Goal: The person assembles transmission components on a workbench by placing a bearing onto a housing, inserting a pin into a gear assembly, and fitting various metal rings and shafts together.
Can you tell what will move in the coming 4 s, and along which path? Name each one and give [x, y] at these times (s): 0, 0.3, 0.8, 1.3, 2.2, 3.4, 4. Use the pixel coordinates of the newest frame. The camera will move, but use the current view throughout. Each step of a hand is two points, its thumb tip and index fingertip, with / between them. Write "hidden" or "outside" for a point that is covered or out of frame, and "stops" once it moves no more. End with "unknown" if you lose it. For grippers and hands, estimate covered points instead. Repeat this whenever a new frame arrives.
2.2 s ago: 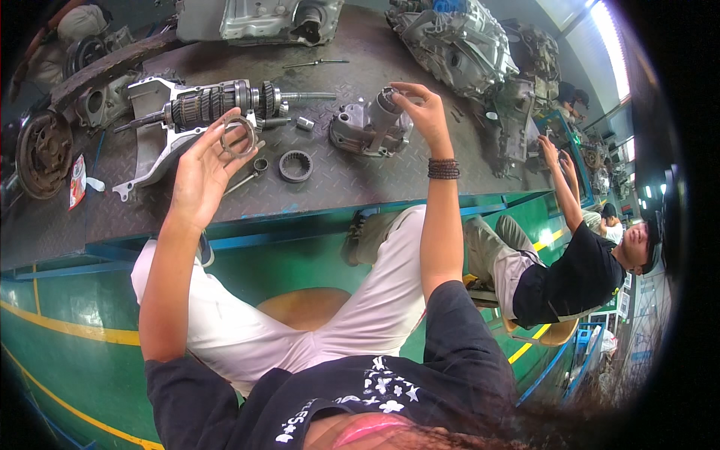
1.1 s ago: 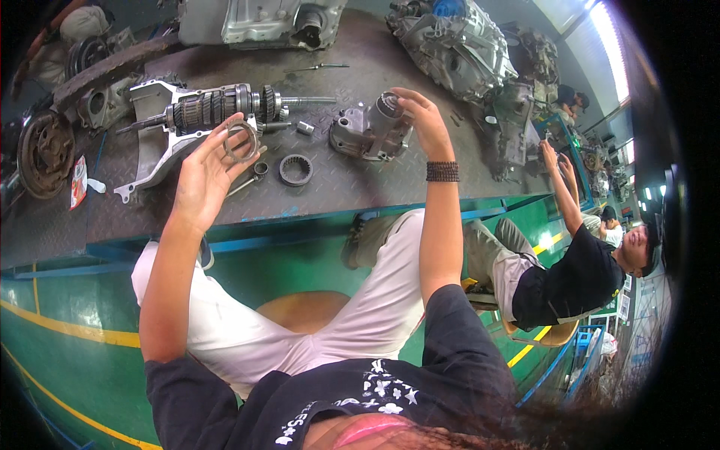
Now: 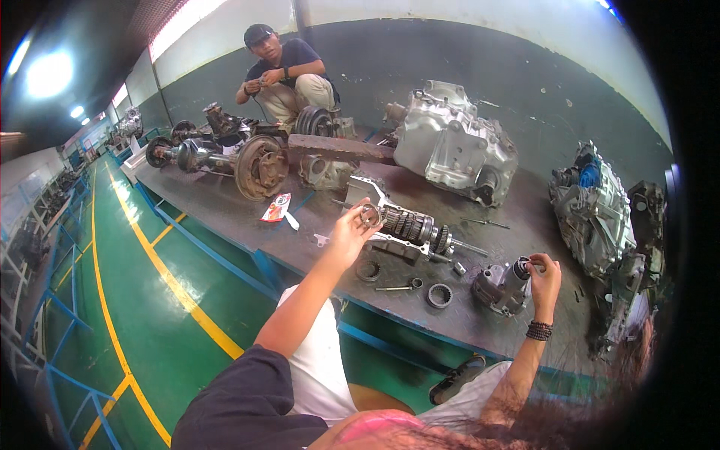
toothed brass synchronizer ring: [369, 216] [375, 219] [338, 184] [411, 281] [354, 223] [360, 232] [364, 230]
left hand: [360, 204]/[370, 198] [365, 206]/[376, 202] [326, 177]/[334, 169] [408, 261]/[424, 262] [360, 219]/[368, 219] [355, 222]/[367, 225] [354, 220]/[365, 218]
right hand: [530, 264]/[534, 257] [529, 263]/[532, 256] [531, 263]/[534, 258] [520, 259]/[523, 255] [520, 258]/[522, 255] [541, 246]/[541, 242] [554, 249]/[550, 244]

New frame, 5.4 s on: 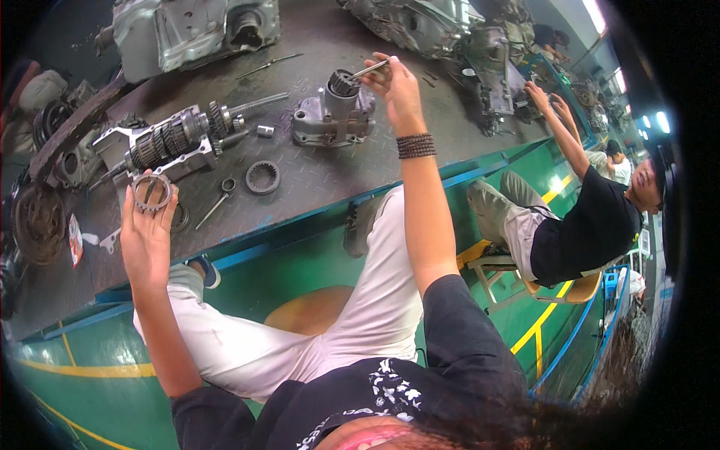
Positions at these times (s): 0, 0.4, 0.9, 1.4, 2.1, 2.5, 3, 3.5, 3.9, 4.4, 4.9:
toothed brass synchronizer ring: [151, 191] [152, 190] [110, 194] [114, 193] [113, 199] [97, 203] [101, 151] [192, 180] [216, 179] [198, 170] [201, 175]
long steel bolt: [370, 69] [363, 68] [353, 67] [343, 66] [331, 68] [289, 53] [254, 105] [223, 164] [231, 165] [241, 167] [240, 183]
left hand: [125, 189]/[146, 170] [128, 188]/[149, 170] [87, 195]/[98, 183] [91, 191]/[103, 182] [90, 195]/[103, 187] [87, 206]/[93, 187] [92, 145]/[113, 125] [179, 144]/[209, 155] [227, 168]/[229, 162] [216, 166]/[214, 145] [216, 170]/[215, 152]
right hand: [395, 53]/[375, 54] [387, 49]/[368, 50] [361, 53]/[357, 49] [357, 45]/[343, 46] [336, 47]/[322, 53] [336, 36]/[316, 38] [354, 36]/[325, 35] [242, 176]/[234, 163] [244, 183]/[237, 157] [269, 118]/[262, 113] [248, 177]/[238, 170]

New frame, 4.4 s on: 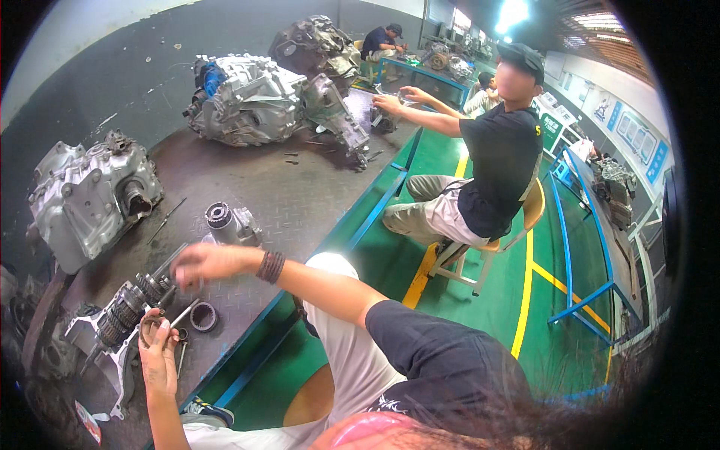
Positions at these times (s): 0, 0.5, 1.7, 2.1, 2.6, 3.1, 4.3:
toothed brass synchronizer ring: [154, 331] [158, 333] [143, 334] [140, 335] [155, 336] [161, 339] [206, 313]
long steel bolt: [183, 315] [190, 327] [172, 322] [170, 237] [154, 308] [164, 320] [208, 274]
left hand: [165, 322]/[156, 307] [167, 325]/[160, 311] [136, 315]/[138, 306] [120, 317]/[143, 310] [121, 315]/[159, 310] [139, 316]/[165, 320] [196, 310]/[195, 303]
right hand: [182, 269]/[177, 266] [193, 321]/[184, 318] [185, 317]/[187, 330] [181, 255]/[180, 262] [171, 319]/[178, 324] [177, 324]/[181, 322] [213, 261]/[219, 262]

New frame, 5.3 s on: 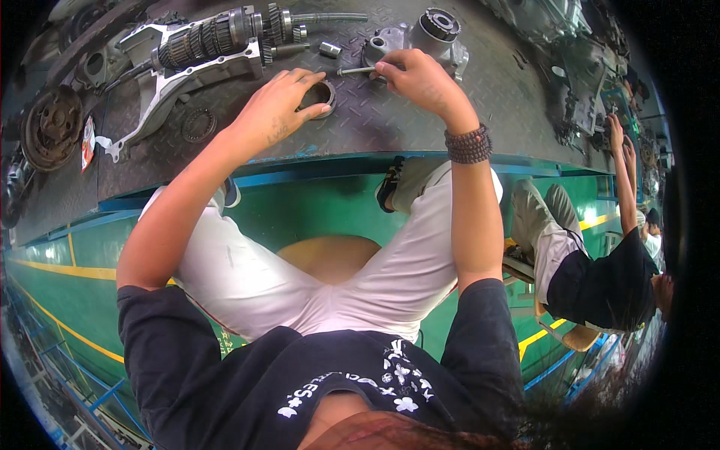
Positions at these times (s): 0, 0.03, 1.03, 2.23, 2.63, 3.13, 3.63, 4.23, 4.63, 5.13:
long steel bolt: [359, 70] [360, 70] [345, 64] hidden [335, 72] [340, 67] [339, 67] [340, 67] [332, 65] [322, 63]
left hand: [327, 106]/[322, 70] [327, 106]/[323, 69] [323, 111]/[313, 58] [318, 111]/[313, 72] [327, 114]/[315, 63] [326, 112]/[319, 65] [325, 112]/[318, 64] [326, 113]/[319, 64] [323, 112]/[315, 64] [314, 113]/[311, 67]
right hand: [378, 64]/[383, 70] [377, 64]/[382, 70] [340, 57]/[351, 52] [331, 81]/[334, 75] [341, 87]/[342, 79] [341, 87]/[341, 77] [340, 88]/[343, 80] [341, 87]/[341, 77] [336, 87]/[339, 79] [325, 88]/[318, 79]

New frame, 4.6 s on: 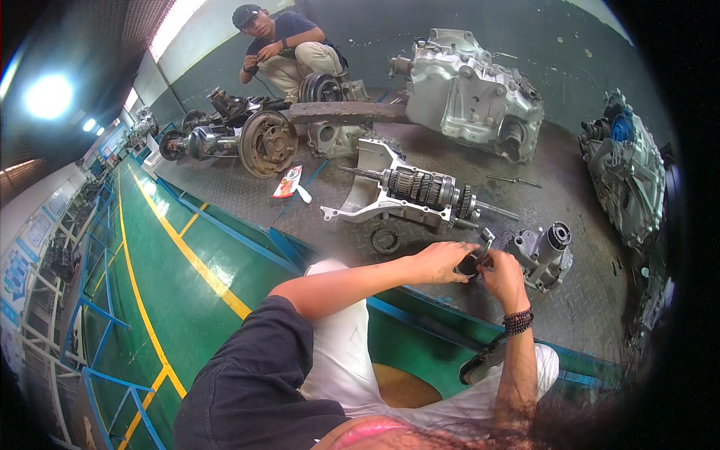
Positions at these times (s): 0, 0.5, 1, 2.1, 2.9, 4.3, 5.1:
toothed brass synchronizer ring: [467, 263] [463, 261] [460, 259] [459, 258] [458, 258] [468, 240] [468, 246]
long steel bolt: [487, 249] [481, 244] [476, 240] [475, 241] [474, 243] [487, 242] [478, 252]
left hand: [467, 280]/[477, 243] [462, 277]/[474, 244] [457, 274]/[471, 239] [455, 272]/[471, 238] [457, 271]/[471, 236] [467, 257]/[482, 202] [468, 265]/[486, 205]
right hand: [483, 265]/[487, 260] [476, 263]/[474, 254] [473, 262]/[478, 253] [472, 263]/[478, 253] [473, 263]/[479, 255] [500, 242]/[504, 235] [480, 254]/[482, 244]

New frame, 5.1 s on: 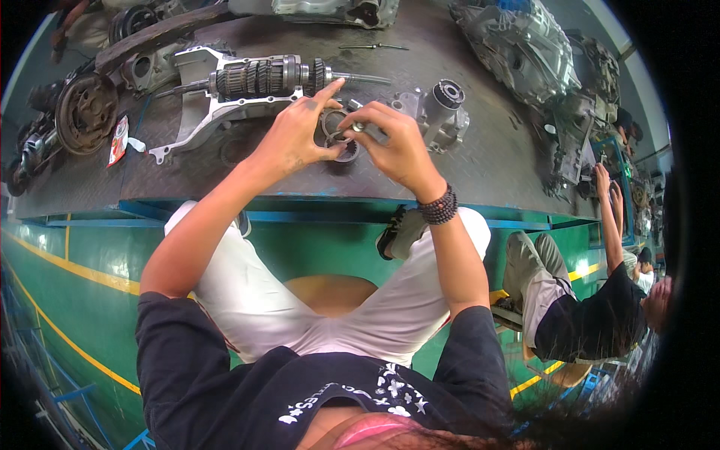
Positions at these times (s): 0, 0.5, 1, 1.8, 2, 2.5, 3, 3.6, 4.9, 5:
toothed brass synchronizer ring: [334, 126] [341, 129] [342, 142] [338, 130] [339, 127] [343, 128] [335, 120] [338, 117] [335, 127] [333, 128]
long steel bolt: [349, 129] [364, 120] [365, 119] [367, 116] [360, 119] [405, 102] [369, 141] [354, 108] [345, 117] [343, 118]
left hand: [341, 146]/[344, 74] [346, 149]/[346, 76] [350, 157]/[349, 82] [342, 148]/[334, 71] [342, 146]/[341, 72] [345, 147]/[342, 79] [339, 139]/[334, 77] [348, 137]/[340, 89] [338, 124]/[337, 113] [336, 121]/[336, 111]
right hand: [353, 131]/[351, 119] [368, 122]/[362, 108] [358, 121]/[353, 107] [357, 124]/[355, 113] [361, 120]/[360, 109] [404, 92]/[393, 81] [341, 121]/[344, 133] [350, 113]/[351, 113] [345, 121]/[350, 115] [344, 120]/[349, 114]

